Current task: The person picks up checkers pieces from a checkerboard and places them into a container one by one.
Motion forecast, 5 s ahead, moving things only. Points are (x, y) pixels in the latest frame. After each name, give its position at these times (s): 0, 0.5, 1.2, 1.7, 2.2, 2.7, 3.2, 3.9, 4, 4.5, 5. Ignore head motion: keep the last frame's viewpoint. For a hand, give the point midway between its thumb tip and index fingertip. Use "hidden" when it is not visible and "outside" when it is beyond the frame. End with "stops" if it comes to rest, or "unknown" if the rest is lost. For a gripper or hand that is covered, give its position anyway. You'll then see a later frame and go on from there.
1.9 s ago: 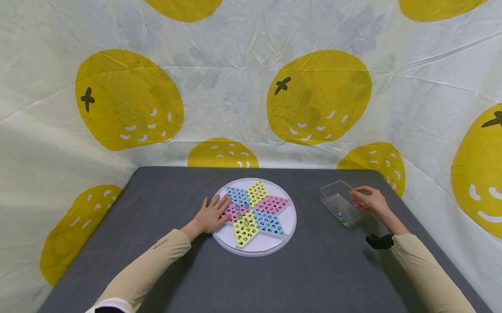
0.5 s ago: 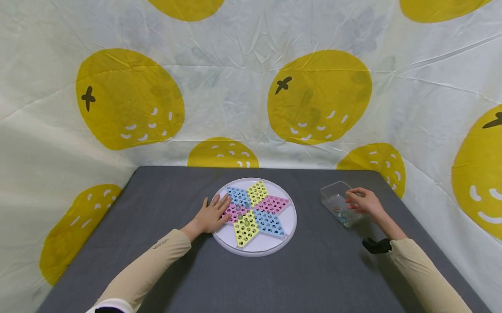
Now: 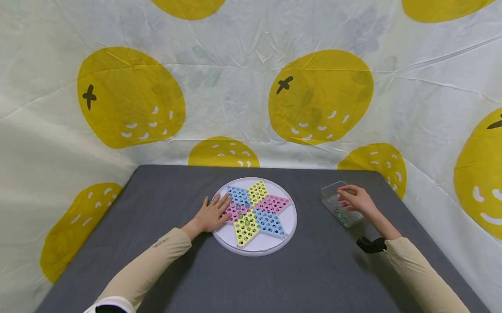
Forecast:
right hand: (345, 191) (330, 192) (308, 197) (296, 200) (282, 204) (269, 207) (260, 208) (252, 206) stops

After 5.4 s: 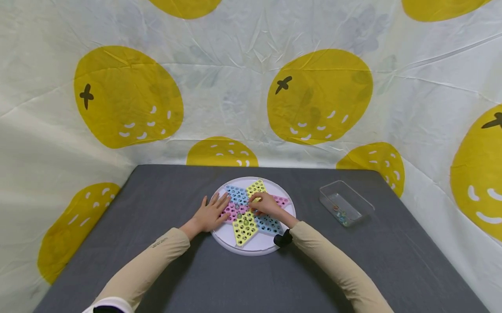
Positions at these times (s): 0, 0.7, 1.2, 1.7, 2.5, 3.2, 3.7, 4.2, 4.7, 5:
blue glass marble: (249, 204) (252, 204) (257, 204) (268, 203) (293, 199) (316, 197) (332, 194) (343, 194) (351, 192) (353, 192)
right hand: (253, 205) (256, 206) (263, 207) (273, 206) (299, 201) (323, 197) (339, 195) (351, 193) (359, 191) (360, 192)

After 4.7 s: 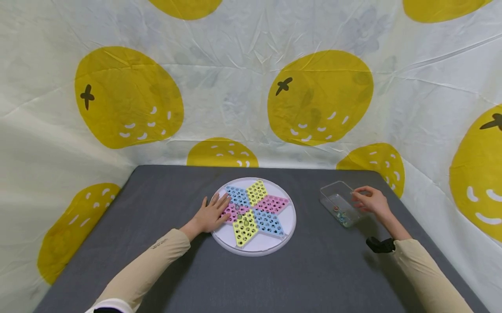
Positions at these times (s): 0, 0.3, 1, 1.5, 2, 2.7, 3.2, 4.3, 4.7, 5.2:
right hand: (360, 192) (361, 193) (363, 192) (359, 192) (353, 193) (333, 193) (315, 196) (283, 206) (274, 207) (264, 209)

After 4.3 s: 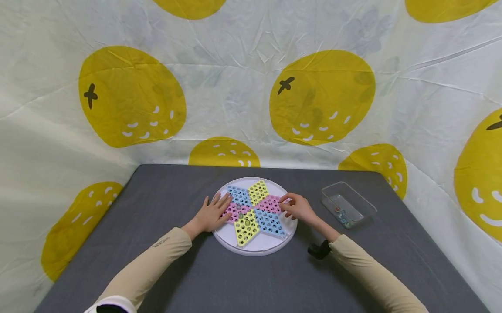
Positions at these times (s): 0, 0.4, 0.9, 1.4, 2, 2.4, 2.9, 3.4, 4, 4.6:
yellow glass marble: (247, 223) (247, 223) (247, 223) (247, 223) (247, 223) (246, 221) (247, 220) (250, 217) (260, 215) (282, 211)
right hand: (285, 206) (275, 206) (265, 209) (256, 214) (252, 220) (252, 223) (252, 222) (255, 220) (265, 219) (287, 215)

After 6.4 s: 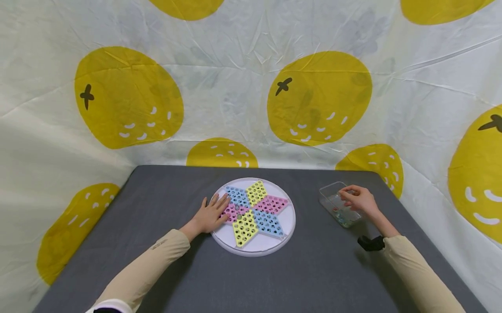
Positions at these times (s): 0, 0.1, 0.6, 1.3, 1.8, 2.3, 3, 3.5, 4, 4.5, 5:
yellow glass marble: (339, 192) (340, 191) (343, 187) (343, 185) (331, 209) stops
right hand: (346, 193) (348, 192) (350, 188) (350, 186) (350, 187) (339, 189) (319, 190) (301, 192) (284, 194) (271, 199) (258, 204)

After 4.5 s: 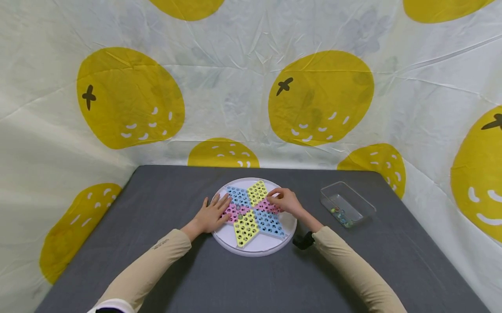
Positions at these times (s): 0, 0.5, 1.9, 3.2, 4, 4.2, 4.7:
clear glass marble: (239, 215) (239, 215) (239, 214) (248, 211) (264, 211) (268, 209) (282, 207)
right hand: (272, 199) (259, 204) (244, 217) (253, 213) (269, 213) (273, 212) (288, 209)

